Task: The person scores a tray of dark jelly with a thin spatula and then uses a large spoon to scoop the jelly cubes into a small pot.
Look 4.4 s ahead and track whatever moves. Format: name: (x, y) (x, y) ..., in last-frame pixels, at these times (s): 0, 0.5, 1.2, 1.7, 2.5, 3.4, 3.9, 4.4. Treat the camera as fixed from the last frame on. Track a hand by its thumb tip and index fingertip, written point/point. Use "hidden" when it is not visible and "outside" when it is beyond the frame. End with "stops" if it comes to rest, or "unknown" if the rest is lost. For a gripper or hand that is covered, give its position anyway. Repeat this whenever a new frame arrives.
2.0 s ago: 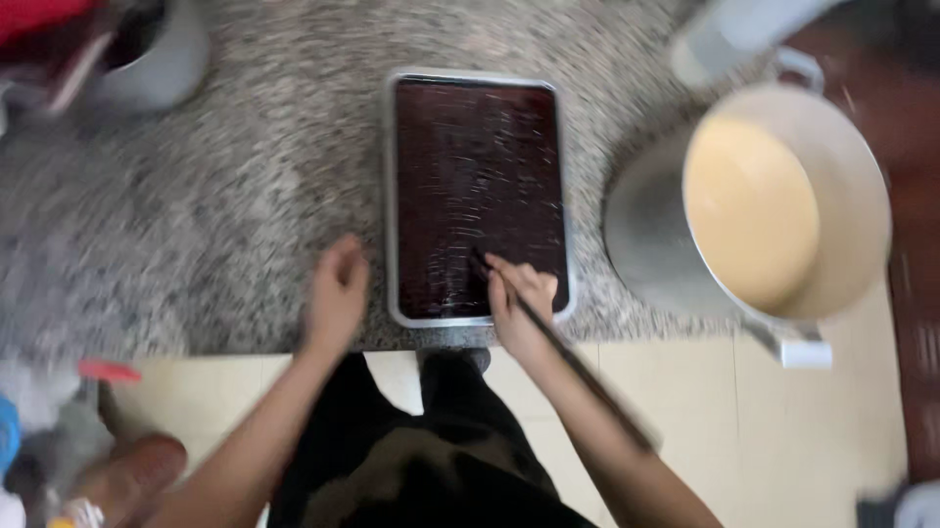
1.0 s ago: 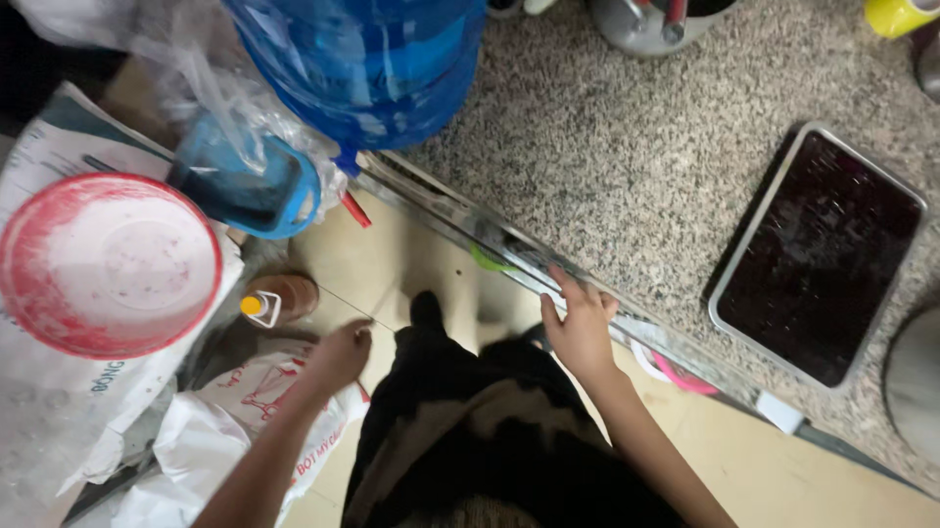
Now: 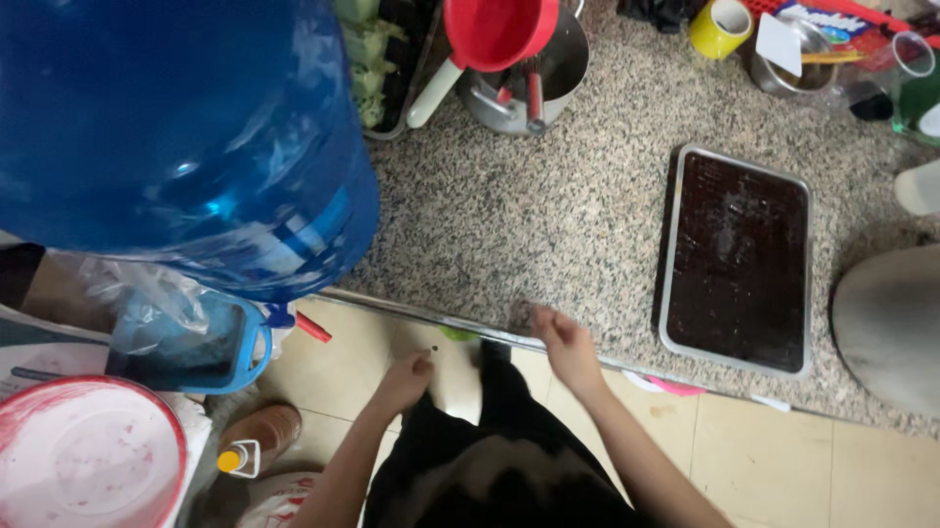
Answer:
small two-handled metal pot: (526, 70) (526, 70) (528, 121) (530, 148) (530, 148) (530, 148) (545, 180) (630, 285)
red plastic dipper with white handle: (496, 25) (496, 25) (492, 112) (494, 125) (446, 163) (411, 191) stops
steel whisk: (535, 81) (526, 86) (548, 171) (585, 196) (547, 214) (413, 239) stops
large metal spoon: (491, 97) (491, 97) (491, 97) (491, 97) (491, 97) (491, 97) (546, 197) (614, 296)
left hand: (428, 364)/(427, 352) (459, 320)/(452, 308) (463, 283)/(442, 257) (491, 229)/(478, 223) (456, 280)/(434, 282) (339, 277)/(369, 276) (381, 338)/(410, 337) (552, 337)/(560, 334)
right hand: (542, 318)/(536, 315) (537, 91)/(509, 102) (544, 171)/(538, 178) (576, 245)/(579, 238) (563, 303)/(560, 278) (559, 232)/(544, 231) (554, 234)/(547, 240) (604, 355)/(601, 354)

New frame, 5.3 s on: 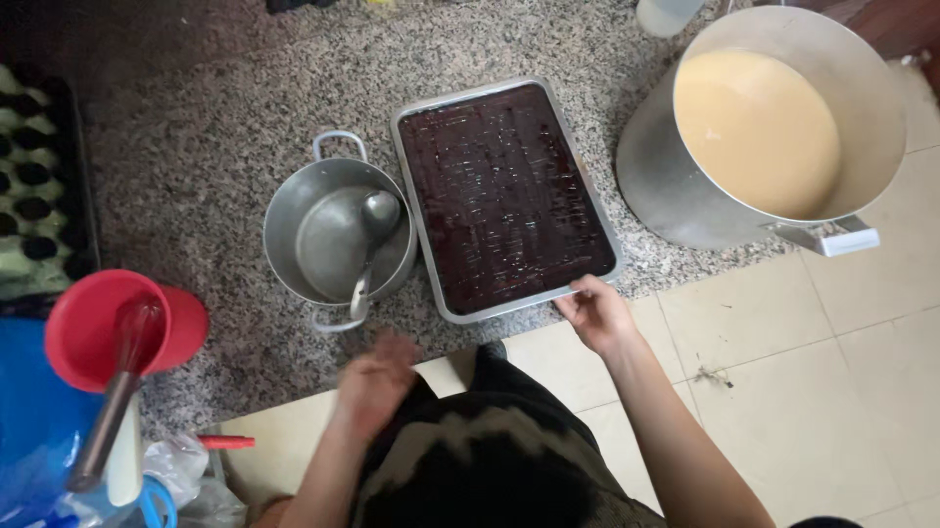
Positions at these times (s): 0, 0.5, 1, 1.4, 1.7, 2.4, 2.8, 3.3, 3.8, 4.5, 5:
rectangular metal tray of dark jelly: (504, 199) (537, 184) (462, 130) (280, 214) (242, 278) (350, 233) (360, 208) (381, 192) (371, 193) stops
small two-handled metal pot: (341, 233) (341, 233) (341, 233) (341, 233) (354, 227) (512, 160) (530, 160) stops
large metal spoon: (374, 243) (374, 243) (374, 243) (374, 243) (374, 243) (374, 243) (545, 145) (459, 187) (509, 159) (413, 225) (463, 176)
left hand: (383, 362)/(392, 330) (495, 353)/(502, 328) (495, 271)/(499, 258) (303, 369)/(309, 353) (247, 424)/(255, 391) (281, 354)/(294, 338) (283, 318)/(296, 293) (299, 265)/(316, 236) (291, 261)/(310, 235) (280, 251)/(307, 232) (277, 249)/(308, 232)
right hand: (577, 284)/(576, 284) (620, 273)/(612, 255) (565, 260)/(548, 232) (459, 281)/(450, 270) (434, 242)/(437, 204) (566, 175)/(581, 151) (558, 180)/(567, 176) (506, 235)/(497, 220) (549, 211)/(547, 199) (466, 270)/(456, 258) (503, 228)/(499, 218)

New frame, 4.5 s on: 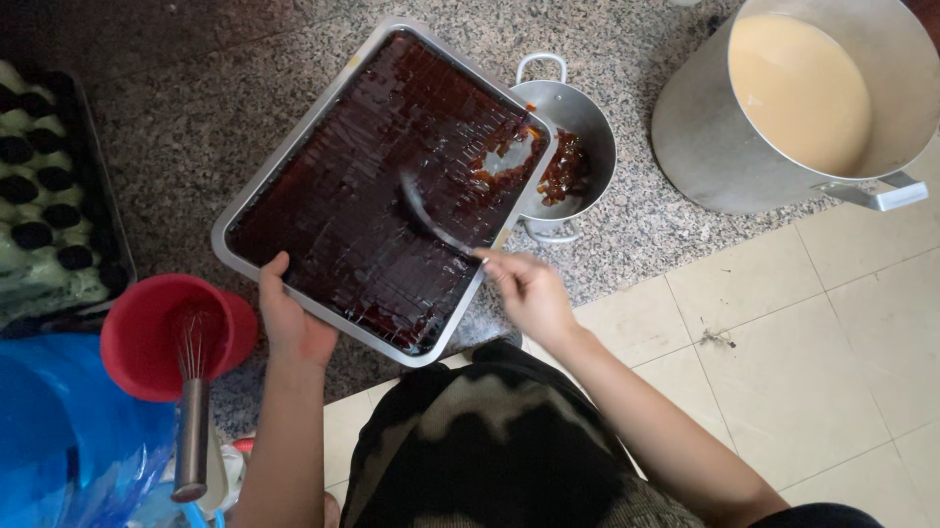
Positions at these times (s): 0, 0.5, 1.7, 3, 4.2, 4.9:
large metal spoon: (432, 224) (489, 170) (537, 156) (479, 128) (553, 161) (435, 112)
left hand: (283, 256)/(311, 231) (280, 254)/(311, 231) (277, 250)/(306, 226) (218, 270)/(282, 230) (230, 265)/(289, 230) (234, 264)/(290, 229)
right hand: (488, 270)/(476, 257) (525, 223)/(519, 211) (567, 211)/(564, 197) (502, 170)/(501, 188) (573, 223)/(566, 217) (467, 156)/(461, 169)

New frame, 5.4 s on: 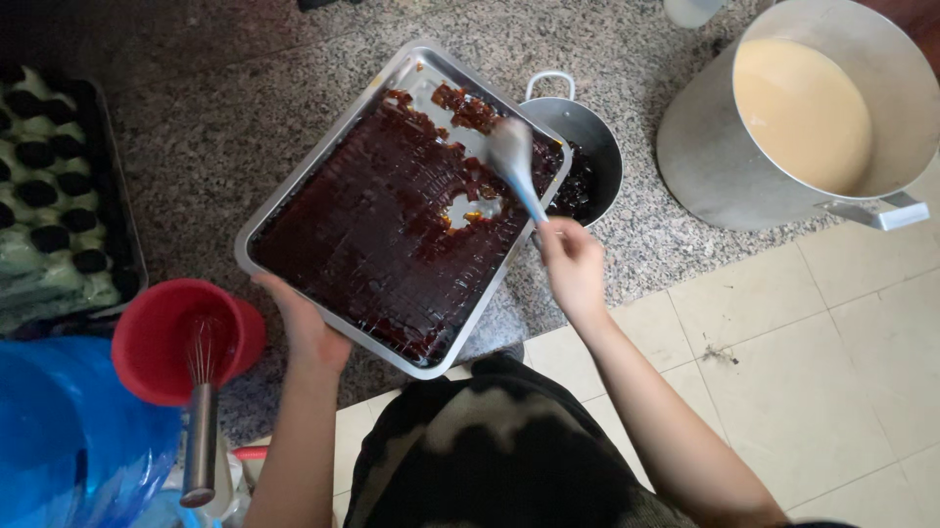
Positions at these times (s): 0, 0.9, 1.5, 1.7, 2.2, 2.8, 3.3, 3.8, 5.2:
large metal spoon: (519, 170) (497, 204) (560, 166) (457, 131) (450, 194) (432, 137) (527, 199) (525, 192) (496, 214)
right hand: (543, 228)/(536, 233) (539, 260)/(530, 249) (577, 228)/(567, 225) (491, 193)/(475, 199) (486, 246)/(475, 249) (464, 180)/(456, 187) (555, 265)/(547, 260) (567, 243)/(564, 231) (556, 245)/(546, 241)

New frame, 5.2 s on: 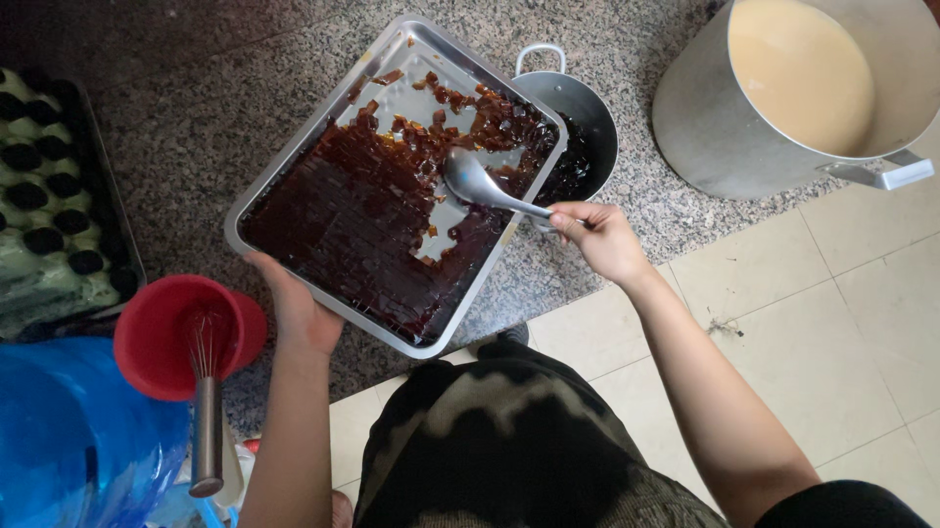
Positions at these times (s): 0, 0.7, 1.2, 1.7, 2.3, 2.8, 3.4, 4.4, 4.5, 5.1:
large metal spoon: (489, 191) (442, 182) (431, 167) (467, 151) (535, 156) (496, 121) (533, 171) (542, 158) (557, 153) (421, 247)
right hand: (551, 220)/(542, 216) (502, 220)/(495, 223) (486, 200)/(482, 207) (513, 195)/(506, 198) (578, 211)/(577, 201) (532, 172)/(523, 171) (577, 227)/(573, 220) (600, 198)/(601, 190) (609, 194)/(611, 187) (495, 270)/(491, 265)

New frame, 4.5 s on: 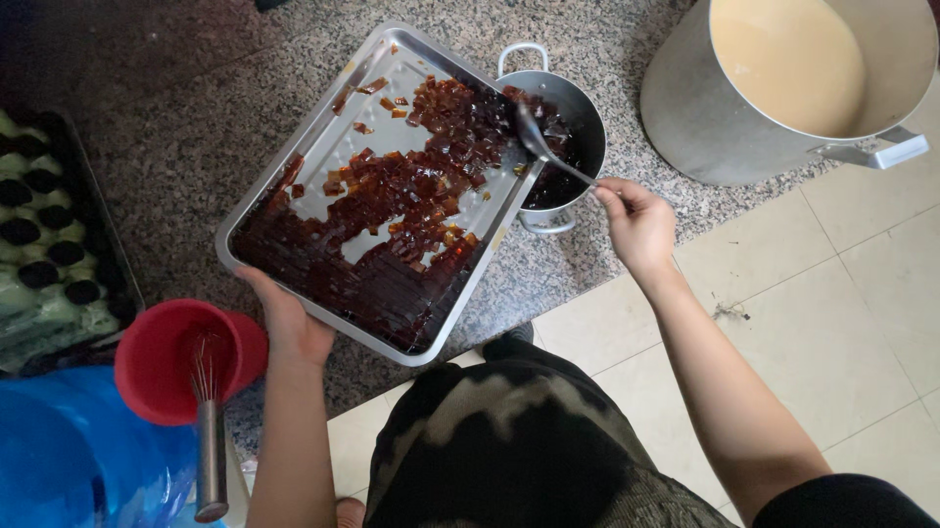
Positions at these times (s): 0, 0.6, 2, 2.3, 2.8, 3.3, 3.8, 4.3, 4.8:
large metal spoon: (545, 153) (414, 252) (474, 116) (518, 154) (501, 166) (557, 139) (500, 142) (487, 210) (407, 301)
right hand: (599, 191)/(600, 185) (488, 271)/(484, 267) (507, 167)/(500, 164) (557, 220)/(552, 209) (563, 220)/(553, 203) (591, 205)/(587, 195) (534, 198)/(532, 182) (545, 257)/(539, 247) (475, 294)/(468, 296)

